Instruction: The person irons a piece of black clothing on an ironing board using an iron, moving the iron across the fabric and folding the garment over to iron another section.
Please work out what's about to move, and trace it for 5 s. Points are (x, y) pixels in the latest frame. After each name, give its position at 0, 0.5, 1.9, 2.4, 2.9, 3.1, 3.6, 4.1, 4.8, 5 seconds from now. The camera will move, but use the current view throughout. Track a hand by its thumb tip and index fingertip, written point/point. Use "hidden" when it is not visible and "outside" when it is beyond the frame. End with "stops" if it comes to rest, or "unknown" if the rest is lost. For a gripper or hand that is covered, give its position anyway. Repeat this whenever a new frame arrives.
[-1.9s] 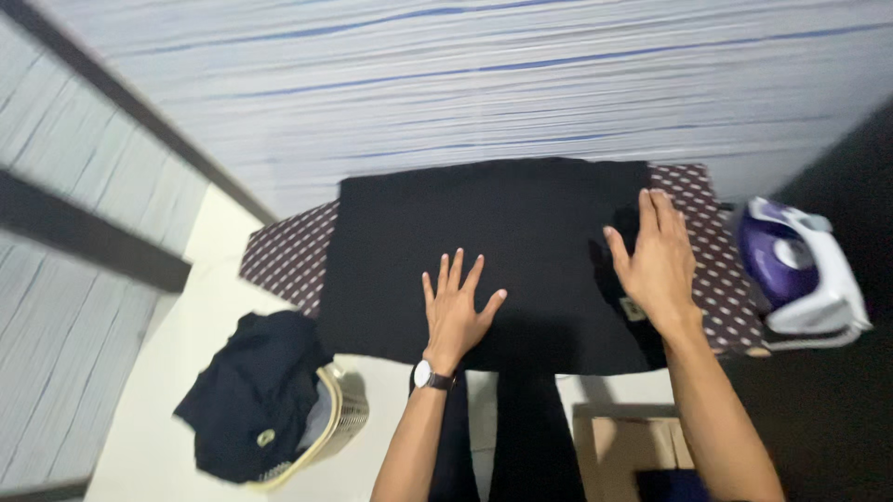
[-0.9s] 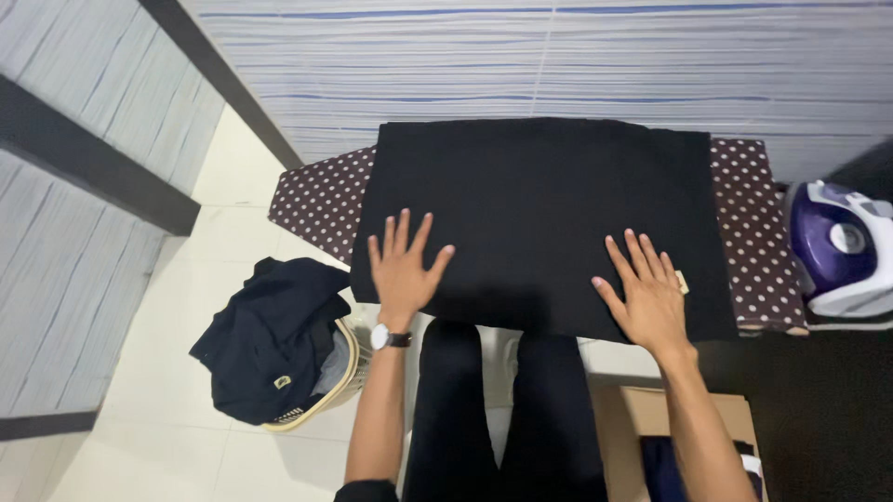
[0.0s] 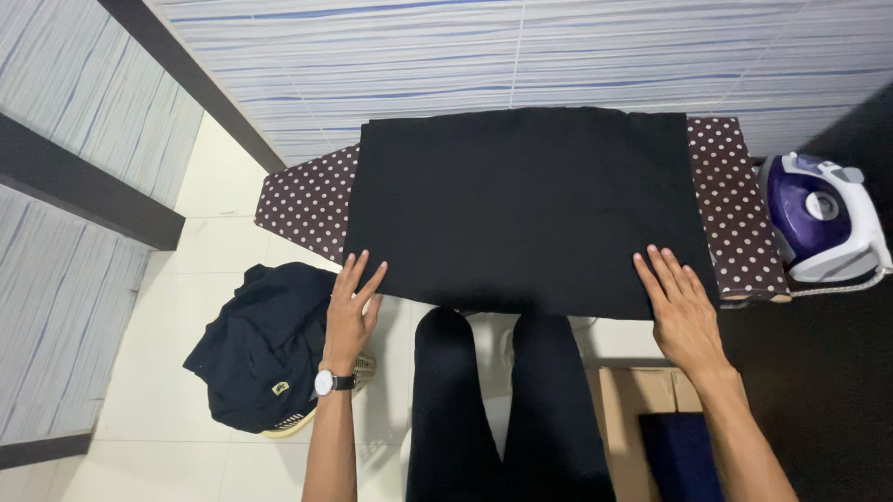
black folded garment: (526, 212) (527, 219) (544, 204) (537, 198) (551, 199) stops
left hand: (376, 294)/(389, 262) (372, 294)/(382, 266) (352, 151)/(342, 188) (381, 157)/(371, 146) (464, 209)/(436, 178) (447, 206)/(420, 182) (439, 205)/(416, 181) (443, 212)/(432, 191) (667, 256)/(658, 219) (711, 266)/(706, 230)
right hand: (666, 314)/(636, 258) (674, 325)/(645, 262) (709, 152)/(728, 137) (679, 142)/(694, 122) (596, 205)/(618, 167) (615, 206)/(642, 175) (619, 214)/(653, 185) (628, 210)/(657, 186) (835, 242)/(866, 222) (845, 248)/outside

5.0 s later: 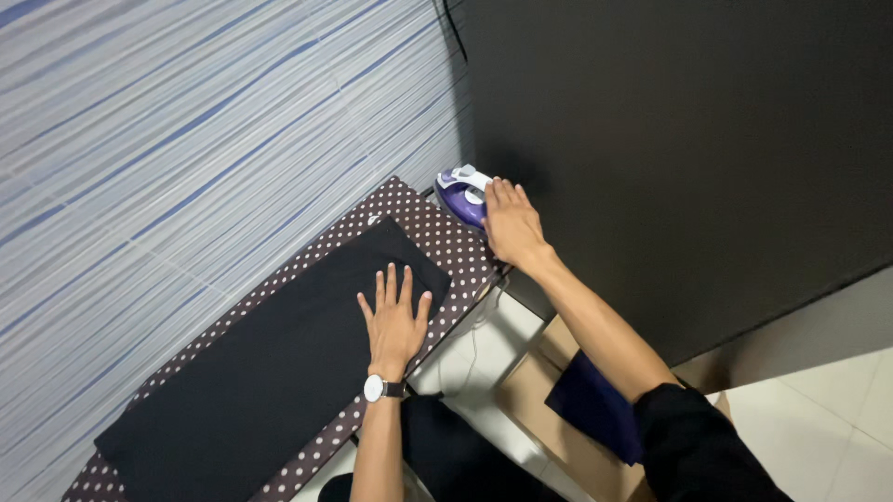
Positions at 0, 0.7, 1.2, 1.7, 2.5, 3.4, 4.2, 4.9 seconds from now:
purple and white iron: (476, 201) (481, 196) (501, 179) (420, 225) (320, 323) (294, 366) (258, 360) (239, 412)
left hand: (428, 294)/(409, 271) (436, 277)/(415, 255) (436, 284)/(408, 263) (324, 354)/(287, 343) (184, 477)/(137, 489) (152, 494)/(131, 499) (152, 494)/(148, 494) (144, 500)/(143, 499)
right hand: (482, 217)/(487, 184) (461, 176)/(482, 170) (479, 152)/(502, 156) (387, 209)/(418, 198) (272, 338)/(299, 300) (261, 409)/(269, 366) (200, 383)/(214, 349) (186, 458)/(192, 417)

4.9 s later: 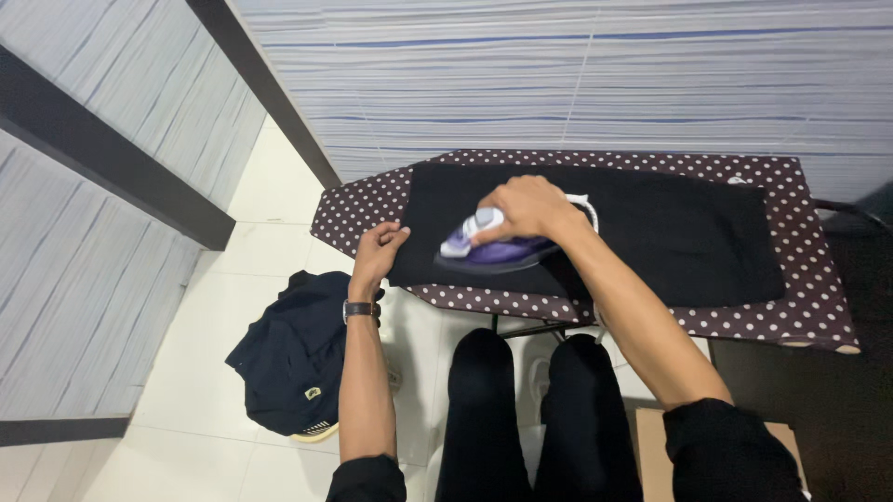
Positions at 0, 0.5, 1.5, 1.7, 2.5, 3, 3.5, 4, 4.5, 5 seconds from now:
purple and white iron: (508, 240) (489, 246) (453, 253) (452, 256) (489, 213) (476, 215) (469, 206) (467, 201) (500, 251) (497, 252)
left hand: (404, 228)/(402, 227) (406, 236)/(400, 216) (366, 212)/(380, 211) (364, 213)/(379, 211) (392, 216)/(397, 232) (405, 262)/(396, 267) (404, 265)/(397, 270) (403, 259)/(397, 267) (402, 257)/(397, 266) (398, 220)/(397, 231)
right hand: (467, 234)/(483, 212) (450, 256)/(459, 228) (416, 266)/(425, 238) (407, 257)/(421, 232) (448, 213)/(467, 195) (434, 215)/(451, 196) (428, 199)/(448, 183) (426, 179)/(448, 165) (459, 254)/(477, 230) (457, 252)/(474, 225)

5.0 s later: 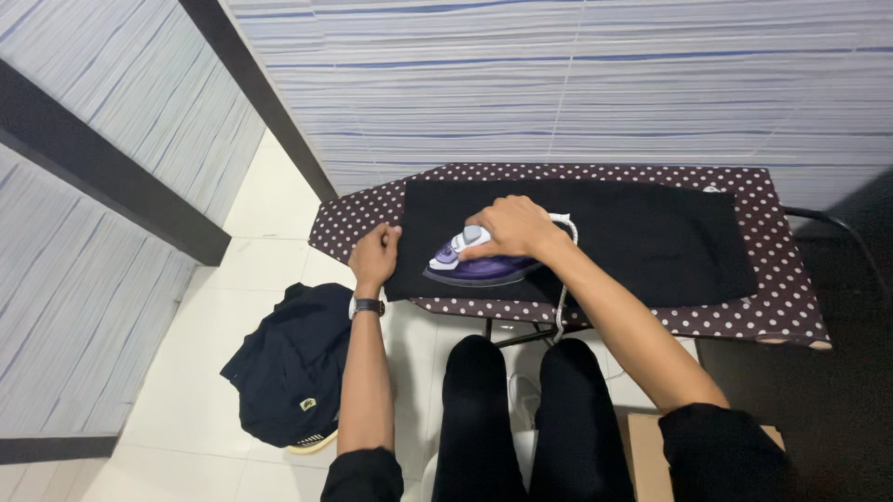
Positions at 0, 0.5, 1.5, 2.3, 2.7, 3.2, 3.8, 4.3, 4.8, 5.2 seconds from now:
purple and white iron: (494, 254) (481, 254) (581, 240) (629, 261) (624, 275) (635, 282) (614, 253) (573, 239) (542, 227) (549, 219)
left hand: (398, 227)/(397, 238) (396, 226)/(399, 235) (401, 227)/(401, 235) (481, 240)/(464, 218) (477, 234)/(458, 213) (419, 254)/(392, 233) (418, 256)/(403, 247) (412, 253)/(402, 251) (416, 247)/(402, 243) (418, 239)/(421, 224)
right hand: (456, 253)/(472, 229) (446, 256)/(456, 234) (545, 213)/(571, 205) (599, 256)/(613, 238) (592, 266)/(607, 250) (600, 276)/(615, 261) (582, 240)/(605, 228) (536, 226)/(557, 214) (506, 203)/(530, 194) (515, 199)/(538, 190)

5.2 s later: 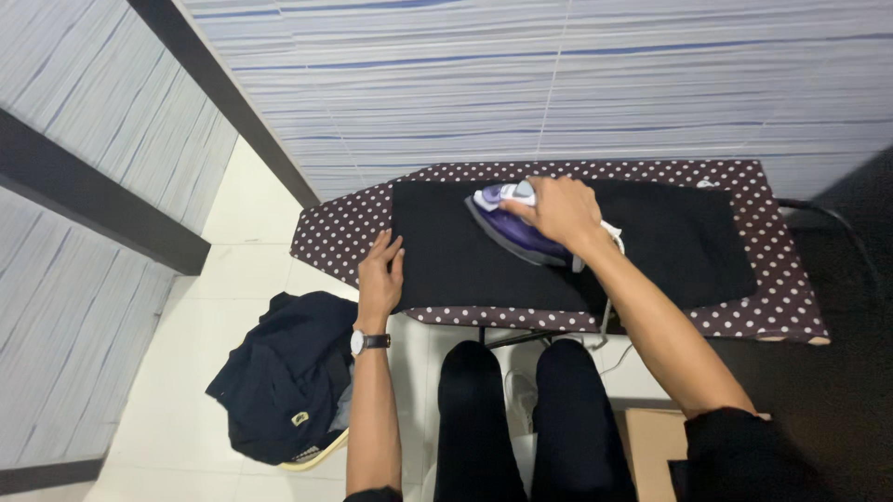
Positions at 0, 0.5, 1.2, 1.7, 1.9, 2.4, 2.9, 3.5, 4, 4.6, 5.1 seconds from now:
purple and white iron: (536, 227) (524, 218) (500, 228) (638, 236) (669, 236) (664, 244) (654, 235) (656, 231) (655, 233) (646, 232) (638, 220)
right hand: (500, 208)/(524, 196) (487, 191)/(514, 183) (463, 207)/(488, 192) (601, 209)/(628, 202) (641, 200)/(670, 195) (628, 225)/(648, 213) (626, 202)/(653, 197) (625, 198)/(653, 193) (630, 202)/(657, 196) (616, 202)/(643, 193) (605, 189)/(632, 186)

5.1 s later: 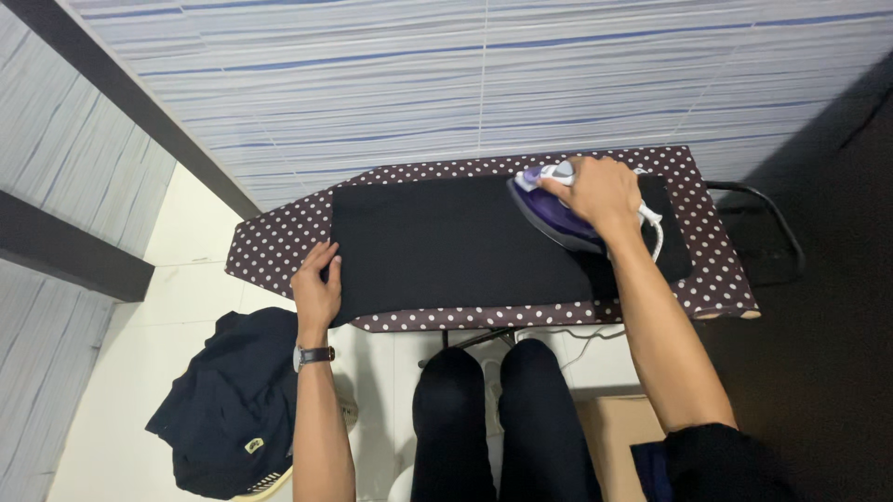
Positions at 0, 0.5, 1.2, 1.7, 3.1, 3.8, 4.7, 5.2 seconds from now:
purple and white iron: (575, 208) (549, 212) (551, 224) (506, 216) (587, 218) (659, 229) (614, 204) (580, 199)
left hand: (335, 258)/(338, 243) (335, 258)/(338, 243) (335, 257)/(337, 242) (334, 257)/(336, 242) (336, 257)/(339, 243) (342, 257)/(345, 241) (400, 260)/(376, 234) (391, 264)/(353, 233)
right hand: (540, 179)/(568, 174) (514, 186)/(538, 177) (515, 199)/(540, 192) (467, 195)/(494, 186) (548, 198)/(575, 186) (623, 203)/(648, 191) (577, 184)/(600, 176) (543, 183)/(570, 173)

